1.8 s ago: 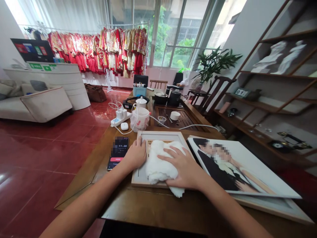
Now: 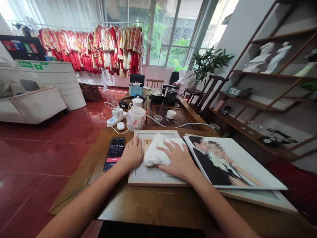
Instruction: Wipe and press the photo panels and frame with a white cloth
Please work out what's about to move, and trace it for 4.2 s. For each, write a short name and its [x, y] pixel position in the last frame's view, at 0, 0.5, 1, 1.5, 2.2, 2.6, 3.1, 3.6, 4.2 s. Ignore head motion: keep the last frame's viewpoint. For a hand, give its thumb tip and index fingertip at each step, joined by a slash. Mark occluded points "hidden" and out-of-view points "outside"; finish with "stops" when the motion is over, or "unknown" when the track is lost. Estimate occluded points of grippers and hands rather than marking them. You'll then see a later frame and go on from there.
right hand: [158, 166]/[158, 149] [157, 162]/[158, 144] [159, 165]/[158, 146] [160, 168]/[159, 150] [157, 175]/[154, 150] [154, 177]/[153, 151] [154, 175]/[151, 156] [158, 172]/[151, 157] [158, 172]/[156, 151]

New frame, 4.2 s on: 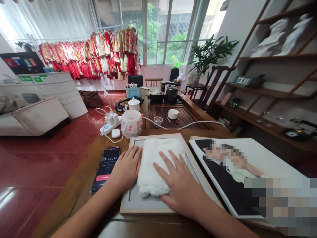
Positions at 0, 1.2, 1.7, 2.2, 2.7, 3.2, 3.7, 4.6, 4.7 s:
white folded cloth: [159, 166] [158, 165] [157, 168] [158, 166] [158, 168] [160, 163] [160, 166] [166, 159] [158, 168]
right hand: [158, 195]/[155, 164] [164, 188]/[153, 165] [167, 191]/[153, 168] [168, 191]/[152, 167] [169, 190]/[154, 167] [171, 186]/[154, 165] [167, 188]/[154, 167] [166, 184]/[158, 162] [163, 191]/[153, 168]

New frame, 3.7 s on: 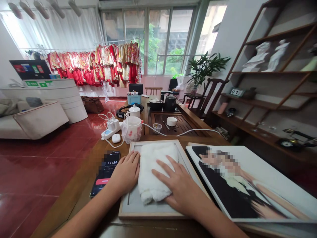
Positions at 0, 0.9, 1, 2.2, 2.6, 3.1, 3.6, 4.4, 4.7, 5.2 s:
white folded cloth: [158, 171] [164, 164] [156, 173] [162, 164] [158, 169] [158, 170] [157, 172] [164, 166] [160, 168] [162, 166]
right hand: [165, 192]/[153, 172] [164, 188]/[157, 167] [161, 195]/[152, 172] [164, 186]/[158, 165] [162, 193]/[155, 168] [162, 194]/[155, 169] [163, 197]/[154, 171] [170, 189]/[159, 169] stops

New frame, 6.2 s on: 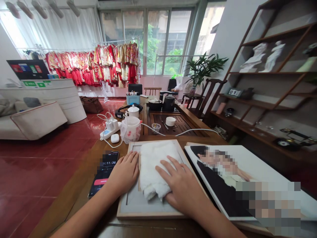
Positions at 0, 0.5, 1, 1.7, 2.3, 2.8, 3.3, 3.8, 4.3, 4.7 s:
white folded cloth: [158, 169] [157, 172] [155, 174] [158, 170] [161, 167] [160, 168] [161, 167] [162, 166] [163, 167] [165, 164]
right hand: [166, 190]/[156, 169] [165, 194]/[155, 171] [163, 198]/[153, 174] [165, 192]/[156, 170] [167, 190]/[157, 168] [167, 191]/[157, 169] [164, 192]/[153, 169] [164, 192]/[154, 171] [165, 192]/[154, 172] [167, 189]/[157, 169]

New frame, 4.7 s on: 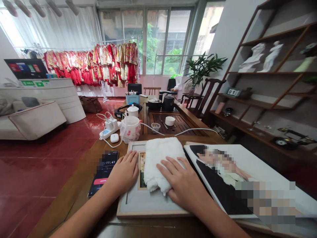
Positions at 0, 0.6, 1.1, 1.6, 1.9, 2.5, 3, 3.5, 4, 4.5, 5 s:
white folded cloth: [164, 163] [161, 166] [161, 166] [156, 172] [163, 164] [160, 167] [162, 165] [161, 166] [161, 165] [164, 163] [156, 172]
right hand: [166, 187]/[157, 168] [164, 191]/[154, 170] [164, 191]/[154, 170] [162, 196]/[150, 176] [166, 188]/[155, 169] [167, 192]/[152, 173] [166, 189]/[153, 170] [166, 190]/[152, 171] [167, 190]/[153, 170] [169, 187]/[155, 168] [165, 196]/[150, 177]

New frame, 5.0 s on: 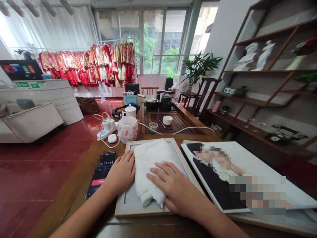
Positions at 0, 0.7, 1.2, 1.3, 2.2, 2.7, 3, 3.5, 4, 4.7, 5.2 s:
white folded cloth: [154, 171] [158, 165] [154, 168] [159, 163] [157, 167] [162, 164] [155, 171] [158, 166] [161, 164] [154, 169] [160, 164]
right hand: [163, 194]/[148, 176] [165, 186]/[150, 170] [165, 191]/[148, 174] [166, 185]/[151, 170] [165, 191]/[150, 174] [167, 189]/[153, 171] [165, 197]/[150, 177] [167, 194]/[151, 174] [165, 190]/[152, 171] [165, 197]/[148, 178] [165, 193]/[151, 173]

